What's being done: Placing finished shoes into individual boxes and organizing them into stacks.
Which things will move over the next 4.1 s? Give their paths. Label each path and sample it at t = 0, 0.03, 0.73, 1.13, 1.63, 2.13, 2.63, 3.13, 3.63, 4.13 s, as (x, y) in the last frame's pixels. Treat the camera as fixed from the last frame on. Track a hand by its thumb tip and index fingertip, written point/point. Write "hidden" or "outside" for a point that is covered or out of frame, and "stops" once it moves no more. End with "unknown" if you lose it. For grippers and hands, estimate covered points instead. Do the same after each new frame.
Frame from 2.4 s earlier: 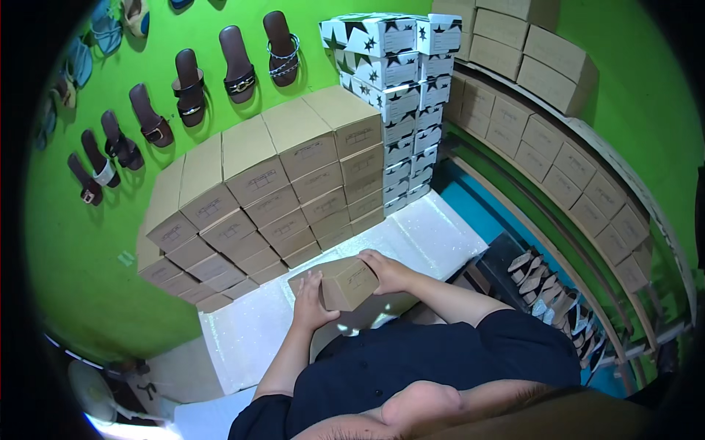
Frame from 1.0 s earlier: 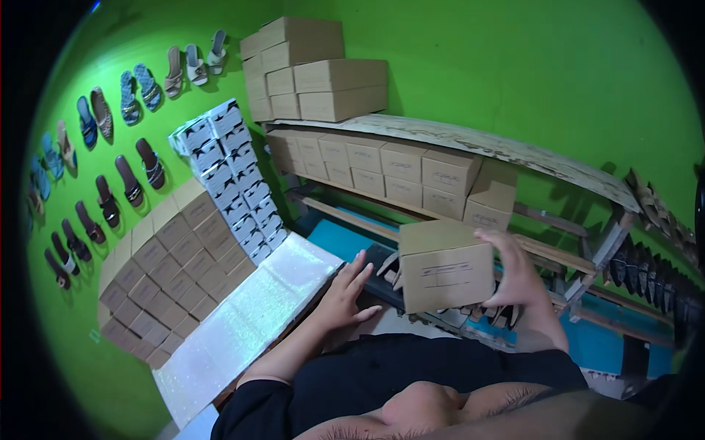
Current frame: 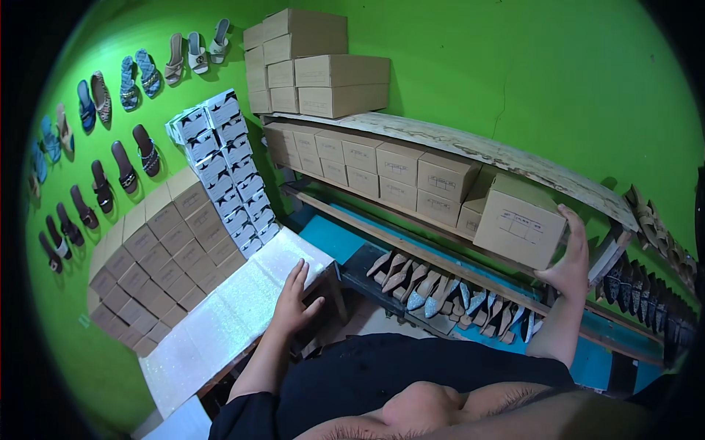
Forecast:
brown cardboard shoebox: (520, 223) (517, 221) (491, 198) (488, 193) stops
left hand: (321, 301)/(308, 263) (320, 301)/(307, 263) (329, 306)/(314, 269) (327, 307)/(312, 271) (320, 308)/(306, 270) (280, 308)/(264, 275) (191, 298)/(173, 276) (121, 303)/(101, 292) (116, 293)/(98, 272) (102, 287)/(86, 263)
right hand: (539, 266)/(566, 211) (536, 262)/(562, 209) (503, 230)/(520, 193) (493, 219)/(515, 187) (491, 229)/(514, 209) (450, 221)/(473, 204) (297, 223)/(295, 200) (252, 238)/(241, 215) (245, 244)/(229, 221) (251, 247)/(236, 224)

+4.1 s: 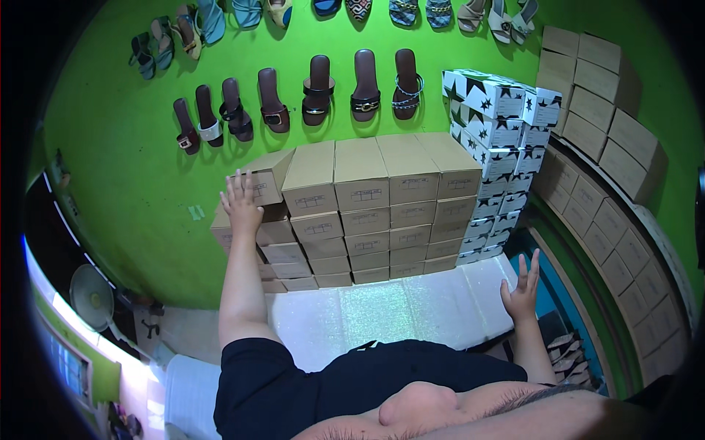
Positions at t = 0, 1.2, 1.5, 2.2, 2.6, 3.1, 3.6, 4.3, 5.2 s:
brown cardboard shoebox: (262, 179) (257, 262) (319, 313) (427, 330) (411, 325) (417, 325) (417, 322) (416, 315) (410, 314)
left hand: (257, 207)/(249, 170) (260, 309)/(238, 280) (331, 344)/(308, 321) (445, 345)/(444, 319) (371, 334)/(351, 323) (381, 345)/(365, 338) (406, 341)/(392, 313) (381, 291)/(374, 270) (371, 333)/(372, 312)
right hand: (507, 282)/(522, 256) (484, 283)/(494, 258) (500, 299)/(508, 275) (518, 325)/(521, 301) (488, 352)/(483, 328) (457, 344)/(457, 321) (439, 352)/(428, 340) (443, 353)/(432, 339) (445, 324)/(454, 308)

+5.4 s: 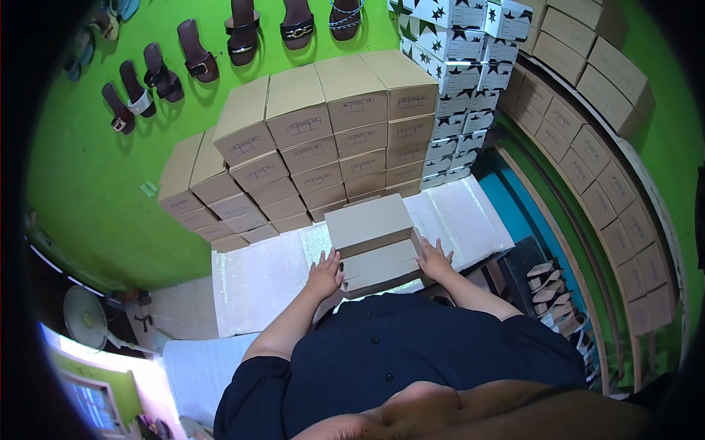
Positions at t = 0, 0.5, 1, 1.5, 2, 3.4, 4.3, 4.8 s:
brown cardboard shoebox: (374, 249) (375, 251) (379, 254) (361, 238) stops
beige sandal in plastic wrap: hidden hidden hidden hidden outside outside (166, 422) (166, 422)
left hand: (344, 276)/(338, 253) (354, 291)/(336, 253) (350, 289)/(333, 266) (350, 340)/(326, 327) (326, 397)/(294, 388) outside outside outside
right hand: (416, 260)/(424, 238) (413, 271)/(422, 241) (419, 276)/(416, 255) (413, 293)/(405, 269) (376, 331)/(358, 315) (219, 434)/outside (226, 405)/(219, 403) outside

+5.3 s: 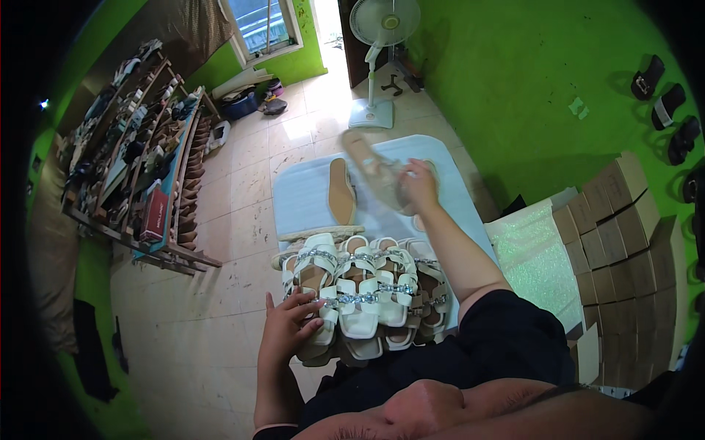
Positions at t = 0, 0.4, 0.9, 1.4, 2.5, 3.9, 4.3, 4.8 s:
pinkish sandal in plastic wrap: (378, 172) (459, 208) stops
cream sandal in plastic wrap: (323, 232) (323, 232) (321, 231) (328, 185) (394, 175) (606, 396) (618, 384) (605, 360)
cream sandal with tan sole: (342, 191) (342, 191) (342, 191) (342, 191) (396, 206) (588, 409) (604, 402) (591, 380)
left hand: (320, 323)/(323, 305) (319, 325)/(322, 306) (316, 319)/(320, 306) (319, 322)/(323, 308) (320, 319)/(321, 306) (357, 296)/(337, 260) (421, 342)/(405, 308) (437, 343)/(423, 306)
right hand: (401, 177)/(402, 173) (468, 211)/(474, 208) (355, 238)/(341, 220) (342, 208)/(348, 204) (396, 195)/(393, 193) (587, 401)/(591, 390) (598, 394)/(605, 378) (587, 371)/(588, 356)

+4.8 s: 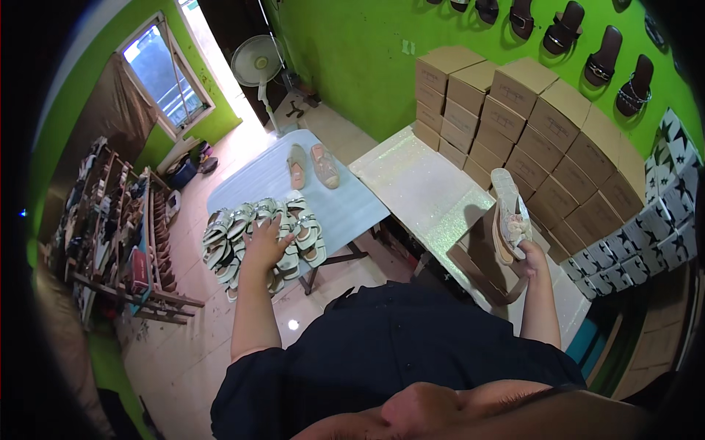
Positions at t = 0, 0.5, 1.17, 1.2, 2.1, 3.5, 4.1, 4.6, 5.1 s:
brown cardboard shoebox: (487, 258) (487, 258) (487, 258) (487, 258) (500, 250) (497, 256) (495, 254) stops
cream sandal in plastic wrap: (511, 212) (495, 197) (505, 259) (505, 259) (490, 265) stops
cream sandal with tan sole: (499, 234) (502, 179) (511, 242) (511, 243) (495, 250) (497, 256) stops
left hand: (294, 237)/(279, 216) (285, 225)/(273, 202) (416, 253)/(425, 228) (423, 257)/(432, 232) (446, 265)/(456, 241) (456, 247)/(462, 227) stops
right hand: (517, 242)/(512, 229) (499, 232)/(499, 216) (518, 286)/(524, 273) (517, 286)/(524, 273) (499, 284)/(507, 268) (522, 290)/(526, 280) (494, 295)/(523, 277) (501, 287)/(523, 274) (545, 267)/(531, 259)

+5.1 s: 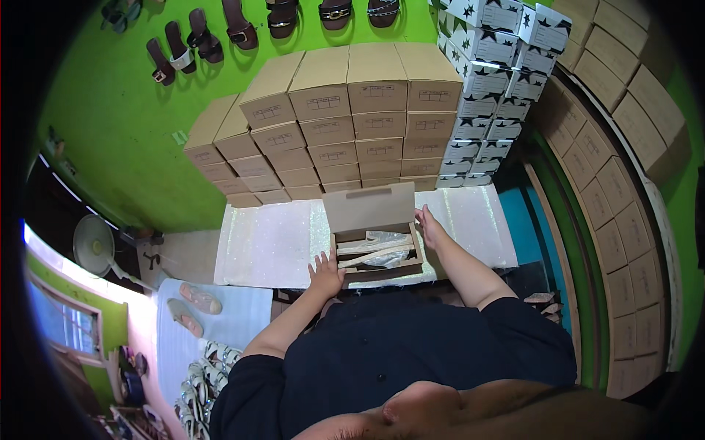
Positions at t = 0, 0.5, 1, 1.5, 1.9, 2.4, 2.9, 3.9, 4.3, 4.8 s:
brown cardboard shoebox: (373, 235) (375, 250) (374, 250) (369, 242) (367, 235) stops
cream sandal with tan sole: (374, 242) (374, 242) (374, 242) (374, 242) (369, 241) (368, 241) (359, 240) (339, 246) (251, 308) (240, 314)
right hand: (424, 205)/(408, 209) (416, 233)/(412, 225) (416, 226)/(409, 223) (409, 231)/(413, 223) (392, 245)/(393, 242) (395, 244)/(394, 243) (382, 239)/(378, 233) (376, 238)/(372, 236) (284, 296)/(280, 296) (267, 318)/(264, 314)

